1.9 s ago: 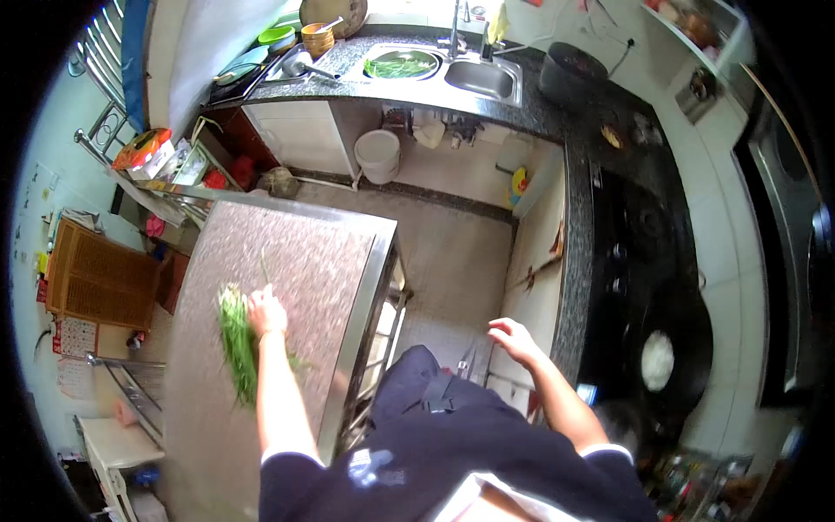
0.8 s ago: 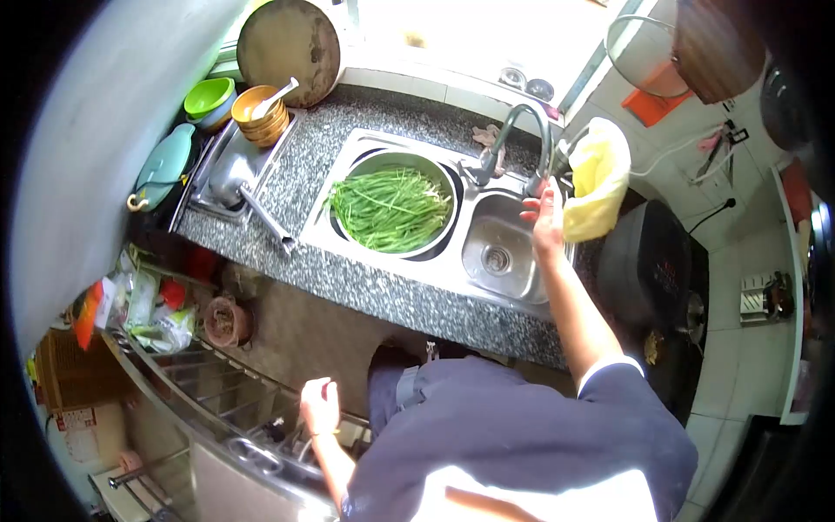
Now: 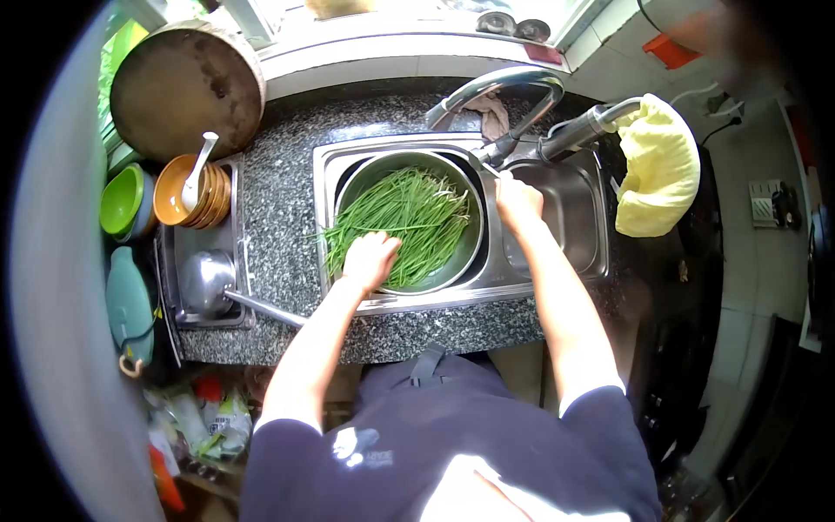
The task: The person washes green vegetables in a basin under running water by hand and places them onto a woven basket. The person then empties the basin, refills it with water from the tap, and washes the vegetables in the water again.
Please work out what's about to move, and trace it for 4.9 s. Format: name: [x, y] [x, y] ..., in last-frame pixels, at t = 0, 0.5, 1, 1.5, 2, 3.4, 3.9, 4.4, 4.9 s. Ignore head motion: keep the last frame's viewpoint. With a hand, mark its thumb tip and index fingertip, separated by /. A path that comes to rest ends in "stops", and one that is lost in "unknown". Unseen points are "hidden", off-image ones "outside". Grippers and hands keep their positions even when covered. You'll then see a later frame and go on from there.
large bunch of green chives: [404, 222] [404, 222] [404, 222] [404, 222] [404, 222] [404, 222] [404, 222] [404, 222] [421, 238]
woven bamboo basket: hidden hidden hidden hidden hidden [586, 301] [555, 222] stops
left hand: [391, 246]/[397, 238] [402, 238]/[403, 239] [400, 202]/[397, 198] [428, 234]/[411, 194] [416, 272]/[394, 231] [428, 281]/[435, 276] [415, 303]/[421, 298] [392, 247]/[385, 224] [415, 238]/[398, 227]
right hand: [492, 179]/[503, 182] [489, 182]/[498, 188] [483, 183]/[491, 189] [503, 190]/[515, 157] [757, 72]/[751, 67] [565, 358]/[561, 344] [565, 281]/[557, 267] [514, 260]/[517, 237] [427, 220]/[456, 215]

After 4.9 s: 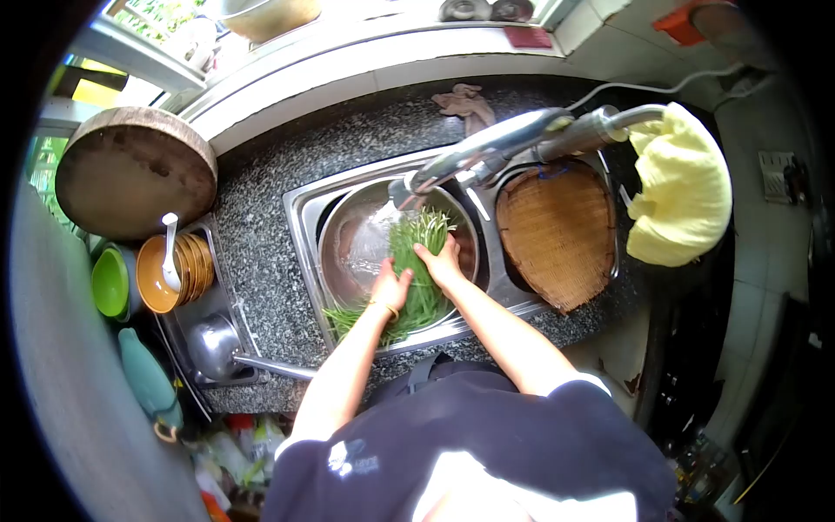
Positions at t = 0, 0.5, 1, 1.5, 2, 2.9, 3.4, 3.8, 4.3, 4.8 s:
large bunch of green chives: [416, 268] [404, 277] [402, 285] [394, 272] [398, 285] [390, 280] [395, 282] stops
left hand: [410, 270]/[390, 258] [383, 219]/[387, 221] [385, 228]/[381, 227] [365, 242]/[345, 229] [385, 266]/[367, 238] [363, 264]/[335, 252] [378, 236]/[381, 227] [388, 216]/[380, 211] [394, 221]/[383, 214] [358, 239]/[356, 238]
right hand: [419, 246]/[451, 232] [396, 199]/[393, 212] [389, 217]/[381, 223] [406, 230]/[412, 208] [389, 261]/[384, 226] [401, 256]/[400, 235] [386, 213]/[388, 209] [383, 210]/[377, 213] [388, 208]/[378, 209] [390, 228]/[390, 223]

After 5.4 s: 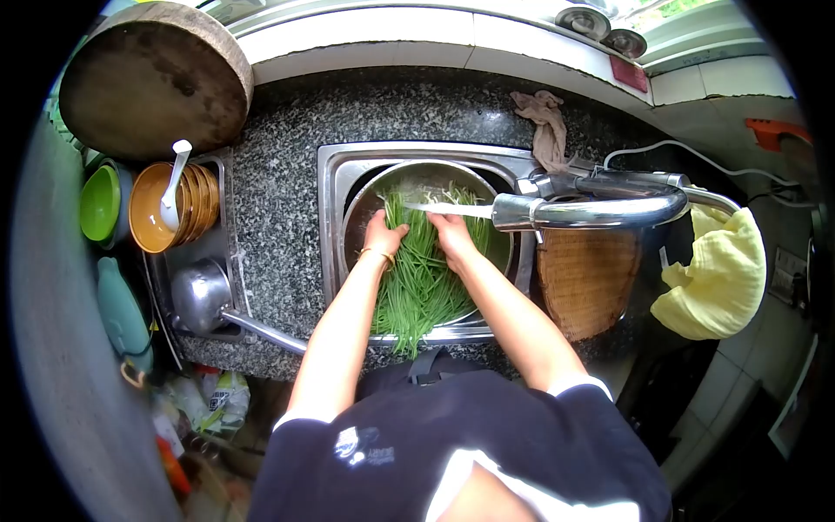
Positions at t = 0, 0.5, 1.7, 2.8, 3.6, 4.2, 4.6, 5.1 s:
left hand: [407, 224]/[394, 213] [397, 241]/[398, 218] [404, 242]/[397, 216] [424, 247]/[421, 244] [420, 249]/[416, 246] [406, 251]/[401, 246] [412, 259]/[408, 254] [423, 266]/[418, 262]
right hand: [429, 216]/[431, 208] [424, 269]/[423, 260] [428, 246]/[429, 235] [438, 248]/[440, 229] [424, 240]/[427, 237] [461, 264]/[459, 247] [423, 251]/[427, 248] [431, 261]/[432, 254]

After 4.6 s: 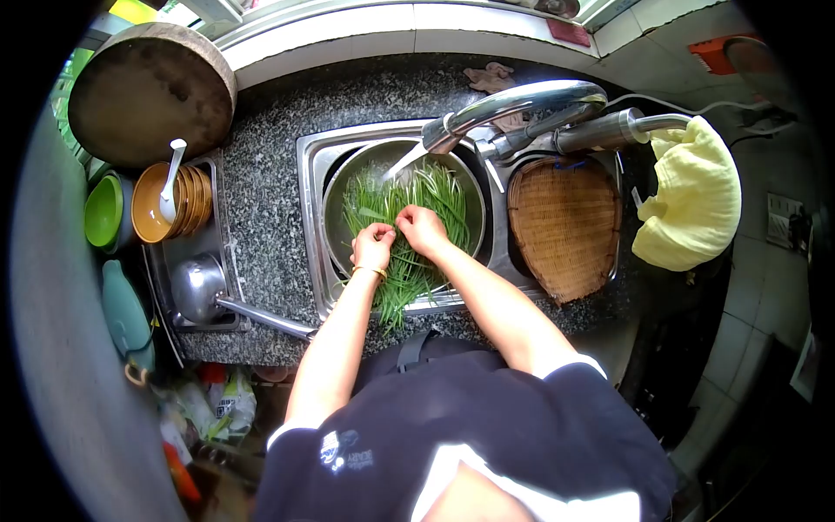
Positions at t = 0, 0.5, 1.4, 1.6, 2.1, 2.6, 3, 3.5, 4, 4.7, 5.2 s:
left hand: [390, 233]/[387, 230] [400, 237]/[395, 234] [402, 251]/[399, 248] [407, 254]/[399, 253] [363, 206]/[337, 197] [398, 198]/[367, 181] [373, 166]/[370, 161] [401, 182]/[389, 174] [363, 190]/[353, 188] [391, 185]/[378, 180] [404, 184]/[396, 176]
right hand: [397, 222]/[402, 220] [405, 229]/[406, 224] [441, 250]/[439, 249] [449, 263]/[443, 261] [451, 244]/[449, 243] [427, 177]/[418, 183] [387, 164]/[371, 174] [400, 166]/[381, 168] [402, 175]/[411, 168] [391, 177]/[372, 185] [410, 171]/[389, 182]

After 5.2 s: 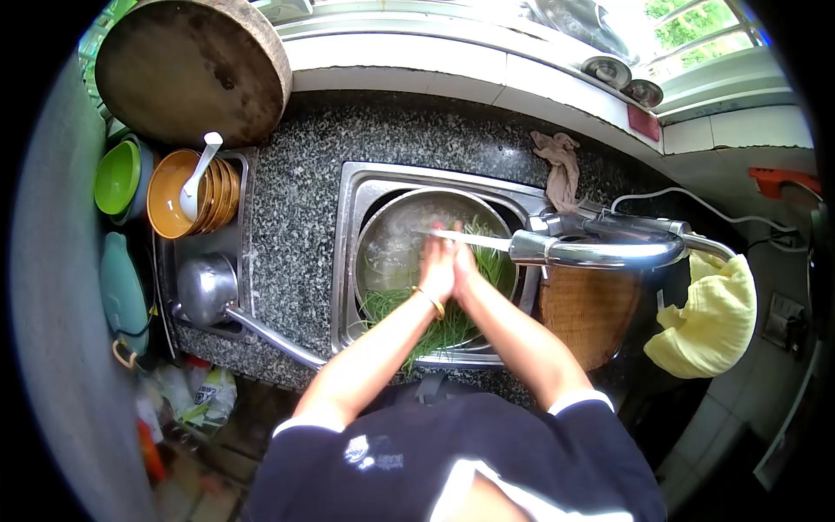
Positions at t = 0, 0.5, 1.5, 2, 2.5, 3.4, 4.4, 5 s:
large bunch of green chives: [441, 298] [428, 287] [428, 294] [430, 293] [422, 292] [428, 292] [446, 289] [434, 292]
left hand: [447, 238]/[438, 224] [403, 222]/[396, 224] [423, 272]/[432, 254] [424, 254]/[434, 259] [407, 249]/[412, 244] [406, 252]/[406, 230] [426, 271]/[411, 231] [442, 270]/[440, 234]
right hand: [457, 229]/[430, 231] [458, 239]/[461, 220] [451, 262]/[459, 244] [434, 216]/[425, 222] [426, 223]/[417, 231] [429, 289]/[423, 269] [510, 266]/[511, 270] [466, 281]/[481, 257]

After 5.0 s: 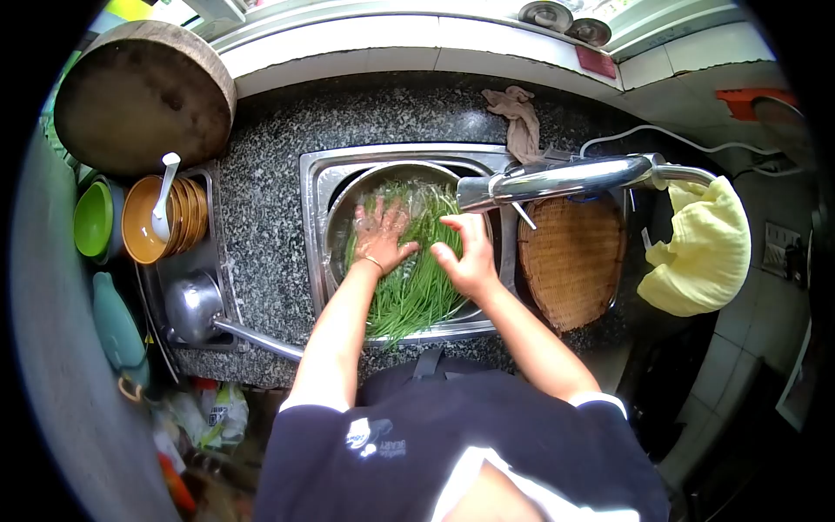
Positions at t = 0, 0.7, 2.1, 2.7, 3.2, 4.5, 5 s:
large bunch of green chives: [412, 268] [406, 255] [410, 258] [418, 257] [461, 268] [421, 259] [415, 263]
small handful of green chives: hidden hidden [397, 246] [403, 239] [436, 255] [570, 271] [570, 271]
left hand: [416, 244]/[408, 208] [373, 239]/[368, 219] [384, 246]/[362, 219] [405, 244]/[376, 225] [431, 294]/[413, 258] [411, 234]/[397, 220] [405, 210]/[403, 209]
right hand: [435, 248]/[446, 221] [410, 265]/[415, 255] [412, 220]/[420, 223] [434, 217]/[429, 223] [413, 269]/[415, 247] [447, 222]/[458, 205] [428, 186]/[415, 197]

